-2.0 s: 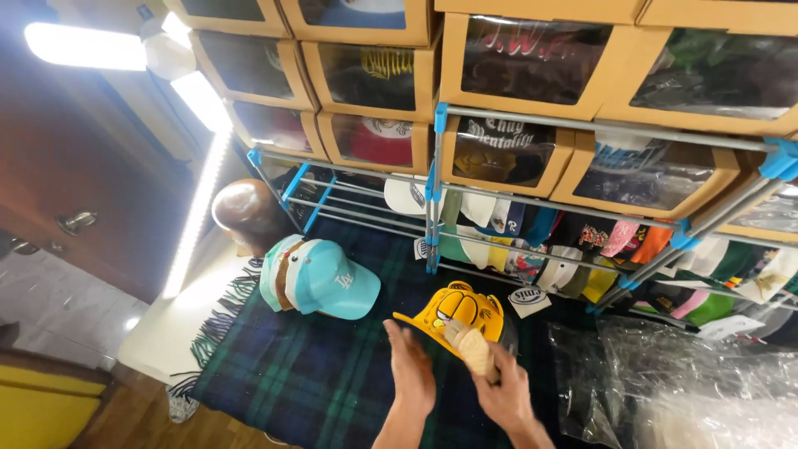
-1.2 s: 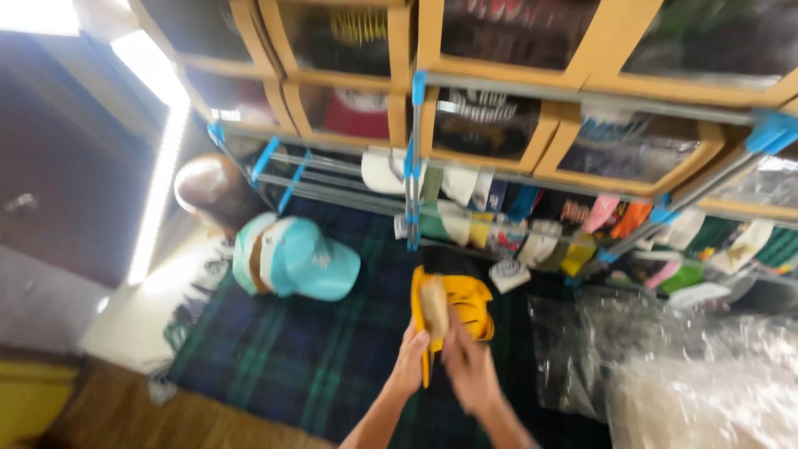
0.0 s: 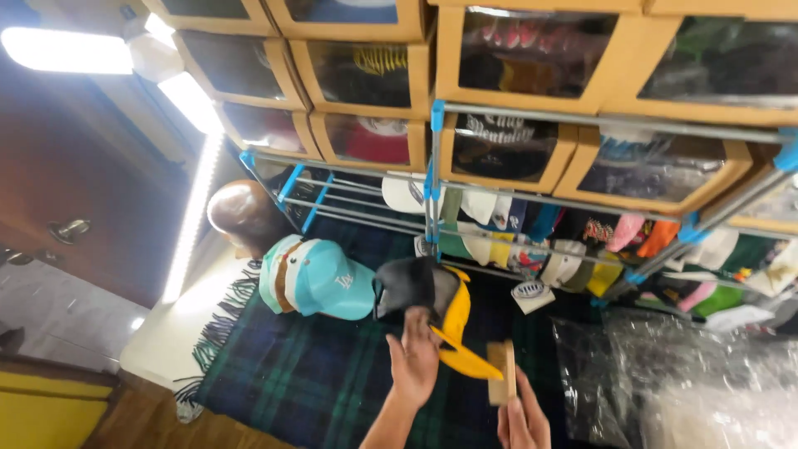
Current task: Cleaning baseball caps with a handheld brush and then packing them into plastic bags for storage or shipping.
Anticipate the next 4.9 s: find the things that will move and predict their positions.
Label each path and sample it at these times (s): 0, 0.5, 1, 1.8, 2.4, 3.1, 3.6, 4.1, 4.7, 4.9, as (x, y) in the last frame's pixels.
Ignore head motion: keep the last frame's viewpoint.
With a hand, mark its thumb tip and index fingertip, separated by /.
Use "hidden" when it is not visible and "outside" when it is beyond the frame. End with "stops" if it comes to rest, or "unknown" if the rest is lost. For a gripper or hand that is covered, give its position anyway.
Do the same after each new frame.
yellow and black cartoon cap: (430, 306) (483, 340) (460, 322) (467, 341) (441, 349) (462, 362) (464, 353) (478, 343) (492, 341) (490, 341)
wooden hand brush: (503, 377) (476, 344) (524, 303) (508, 275) (479, 315) (531, 352) (523, 353) stops
left hand: (393, 332)/(425, 303) (438, 312)/(481, 308) (431, 340)/(464, 329) (448, 350)/(472, 330) (461, 369)/(465, 345) (411, 325)/(446, 332) (408, 306)/(426, 305) (406, 261)/(419, 259) (464, 286)/(482, 291) (441, 271)/(473, 288)
right hand: (510, 397)/(508, 366) (502, 366)/(502, 329) (535, 327)/(537, 292) (514, 302)/(522, 268) (485, 345)/(481, 310) (524, 369)/(532, 352) (504, 339)/(494, 320) (516, 374)/(512, 353) (507, 373)/(507, 358) (507, 370)/(507, 355)

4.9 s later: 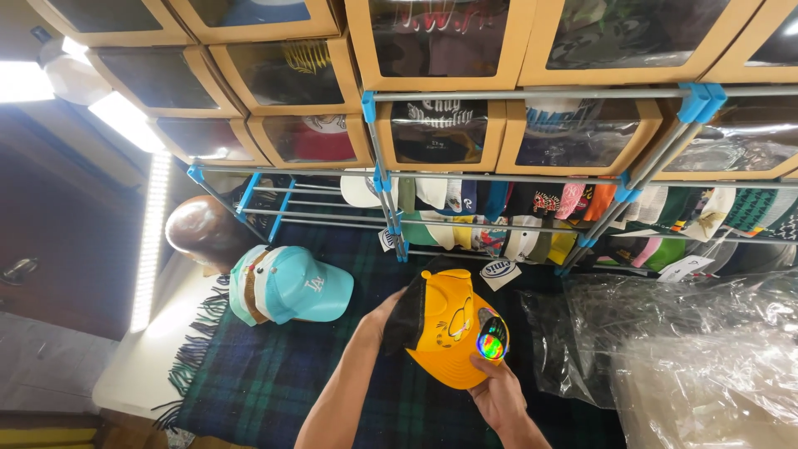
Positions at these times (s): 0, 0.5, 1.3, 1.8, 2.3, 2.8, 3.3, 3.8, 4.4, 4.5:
yellow and black cartoon cap: (446, 328) (429, 341) (322, 283) (323, 199) (368, 197) (351, 189) stops
clear plastic bag: hidden hidden hidden hidden hidden hidden (619, 337) (528, 337) (415, 362) (420, 363)
left hand: (399, 267)/(432, 280) (392, 332)/(402, 329) (308, 317)/(299, 306) (298, 210)/(287, 206) (345, 176)/(340, 172) (352, 212)/(336, 200) (581, 322)/(565, 315) (445, 361)/(445, 344) (356, 423)/(352, 421) (359, 423)/(352, 417)
right hand: (472, 354)/(473, 340) (476, 350)/(465, 336) (357, 292)/(364, 272) (332, 213)/(350, 207) (369, 228)/(379, 222) (425, 276)/(425, 271) (625, 353)/(625, 347) (643, 347)/(642, 333) (500, 355)/(508, 353) (502, 359)/(508, 357)

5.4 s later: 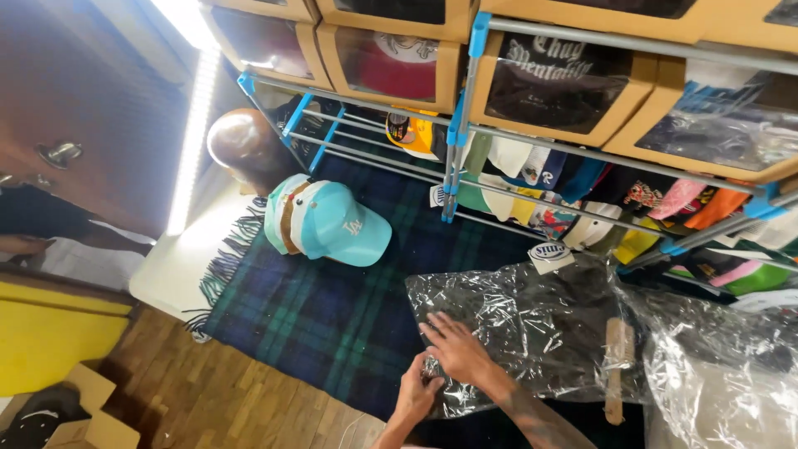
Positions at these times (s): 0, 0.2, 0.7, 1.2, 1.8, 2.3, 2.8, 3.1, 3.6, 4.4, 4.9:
clear plastic bag: (517, 337) (509, 345) (501, 348) (500, 348) (490, 352) (475, 340) (475, 356) (475, 366) (447, 330) (458, 340) (495, 334)
left hand: (440, 380)/(433, 354) (427, 386)/(416, 372) (409, 308)/(388, 298) (397, 288)/(397, 289) (442, 342)/(433, 310) (498, 354)/(498, 323) (516, 393)/(516, 352) (440, 309)/(426, 283) (481, 432)/(473, 382) (495, 435)/(484, 391) (454, 405)/(437, 373)
right hand: (429, 347)/(424, 322) (419, 314)/(416, 289) (479, 336)/(491, 308) (500, 298)/(511, 276) (520, 338)/(536, 313) (608, 383)/(629, 368) (529, 387)/(542, 364) (546, 386)/(565, 392) (534, 314)/(549, 313) (494, 337)/(495, 307) (433, 355)/(425, 327)

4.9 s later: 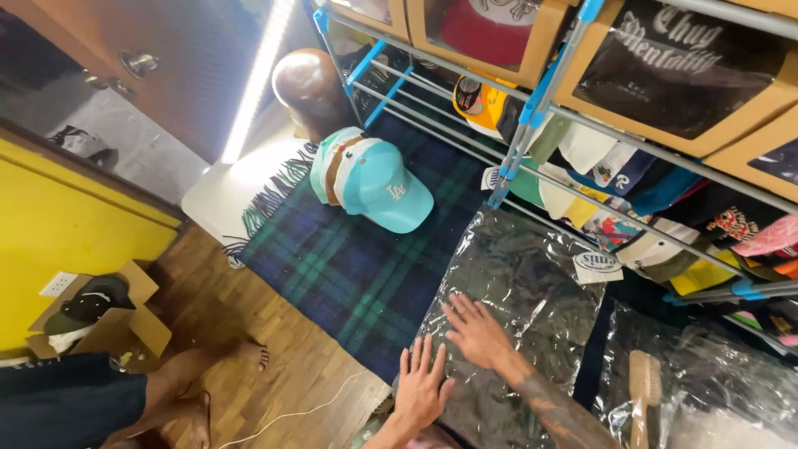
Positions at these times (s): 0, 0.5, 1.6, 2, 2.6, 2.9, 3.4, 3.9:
clear plastic bag: (517, 324) (507, 322) (499, 327) (500, 327) (506, 320) (506, 315) (502, 327) (505, 340)
left hand: (459, 380)/(449, 347) (454, 382)/(444, 345) (591, 320)/(602, 292) (596, 312)/(603, 285) (433, 381)/(427, 347) (418, 381)/(398, 349) (394, 378)/(390, 381) (393, 382)/(425, 351)
right hand: (448, 329)/(446, 301) (453, 252)/(462, 226) (486, 411)/(507, 387) (490, 409)/(508, 385) (437, 303)/(439, 275) (459, 246)/(469, 224) (551, 415)/(547, 373) (578, 409)/(564, 371)

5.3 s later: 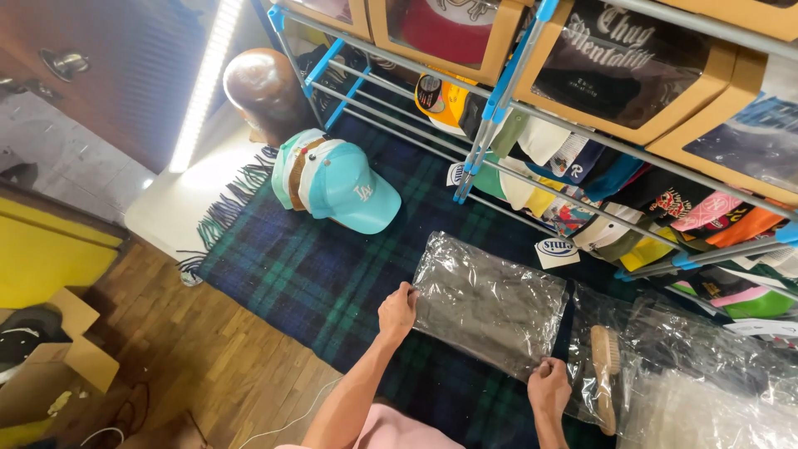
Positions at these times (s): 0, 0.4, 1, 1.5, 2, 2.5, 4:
left hand: (417, 290)/(410, 295) (433, 302)/(428, 276) (457, 317)/(463, 289) (477, 286)/(486, 267) (482, 279)/(488, 252) (497, 272)/(498, 245) (482, 290)/(484, 265)
right hand: (550, 364)/(545, 362) (536, 372)/(561, 352) (468, 328)/(491, 307) (479, 283)/(496, 264) (534, 296)/(562, 286) (541, 299)/(570, 289) (500, 306)/(521, 292)

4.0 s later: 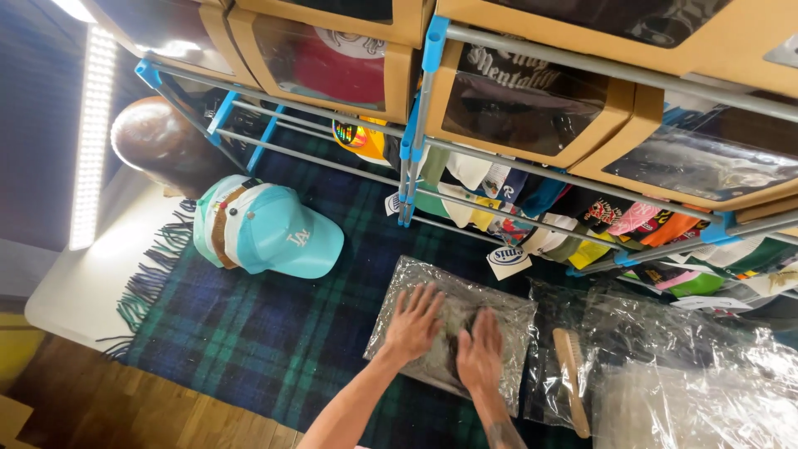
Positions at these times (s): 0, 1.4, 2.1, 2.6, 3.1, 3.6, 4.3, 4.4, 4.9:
clear plastic bag: (451, 334) (460, 333) (413, 384) (657, 448) outside outside outside outside outside
left hand: (443, 318)/(442, 290) (403, 324)/(384, 298) (353, 377)/(355, 374) (558, 404)/(556, 397) outside outside outside outside outside
right hand: (465, 330)/(484, 309) (495, 359)/(532, 349) (481, 398)/(490, 393) outside outside outside outside outside outside

